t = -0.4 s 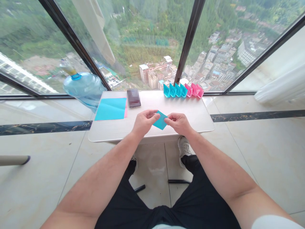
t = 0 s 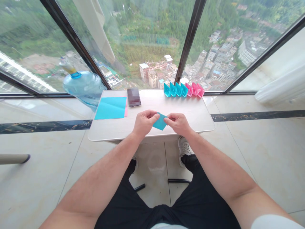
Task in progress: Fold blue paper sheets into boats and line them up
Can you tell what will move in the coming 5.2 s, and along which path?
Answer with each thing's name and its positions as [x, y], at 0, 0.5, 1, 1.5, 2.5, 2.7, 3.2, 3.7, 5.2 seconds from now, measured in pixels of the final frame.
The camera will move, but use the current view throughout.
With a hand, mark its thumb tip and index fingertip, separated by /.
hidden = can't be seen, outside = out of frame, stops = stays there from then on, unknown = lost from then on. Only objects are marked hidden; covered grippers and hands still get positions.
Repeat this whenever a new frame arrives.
folded blue paper: [161, 122] [160, 122] [159, 123] [161, 119] [160, 113] stops
left hand: [161, 115]/[159, 116] [161, 115]/[159, 116] [159, 115]/[157, 118] [158, 113]/[155, 115] [156, 112]/[153, 113] [156, 112]/[154, 114] [156, 111]/[152, 113] [155, 111]/[151, 114] [157, 112]/[153, 115]
right hand: [164, 119]/[166, 124] [164, 120]/[167, 124] [163, 121]/[166, 126] [161, 118]/[165, 119] [165, 115]/[168, 114] stops

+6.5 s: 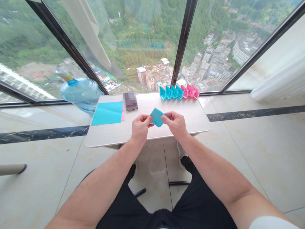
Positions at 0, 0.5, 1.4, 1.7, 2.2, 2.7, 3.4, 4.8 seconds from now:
folded blue paper: [157, 117] [160, 119] [163, 125] [164, 126] [156, 116] [156, 114] [155, 114] [156, 116]
left hand: [154, 116]/[151, 119] [157, 118]/[154, 121] [161, 121]/[158, 124] [161, 122]/[159, 125] [153, 115]/[151, 118] [152, 113]/[150, 116] stops
right hand: [161, 116]/[162, 116] [164, 114]/[164, 117] [164, 113]/[163, 117] [165, 113]/[164, 116] [162, 116]/[163, 118] [160, 118]/[161, 120] [156, 120]/[159, 123] [157, 121]/[161, 124]

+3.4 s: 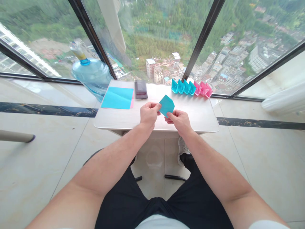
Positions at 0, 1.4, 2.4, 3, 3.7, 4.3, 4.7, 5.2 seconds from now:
left hand: [162, 103]/[159, 106] [163, 104]/[160, 106] [165, 110]/[164, 102] [166, 110]/[161, 104] [166, 109]/[167, 107] [165, 107]/[166, 105] [163, 109]/[167, 106] [162, 108]/[166, 105]
right hand: [167, 112]/[168, 116] [167, 113]/[170, 117] [174, 109]/[178, 106] [174, 110]/[176, 109] [173, 110]/[172, 111] [178, 110]/[173, 107] [178, 111]/[172, 108] [178, 113]/[172, 108]

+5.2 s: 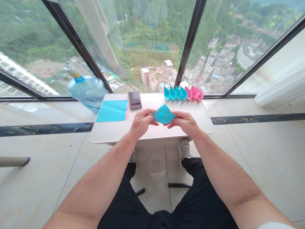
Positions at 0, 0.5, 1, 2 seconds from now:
left hand: [155, 117]/[159, 113] [154, 117]/[158, 114] [155, 116]/[155, 115] [164, 118]/[159, 116]
right hand: [171, 120]/[165, 115] [171, 119]/[166, 114] [172, 118]/[168, 117] [166, 117]/[167, 122]

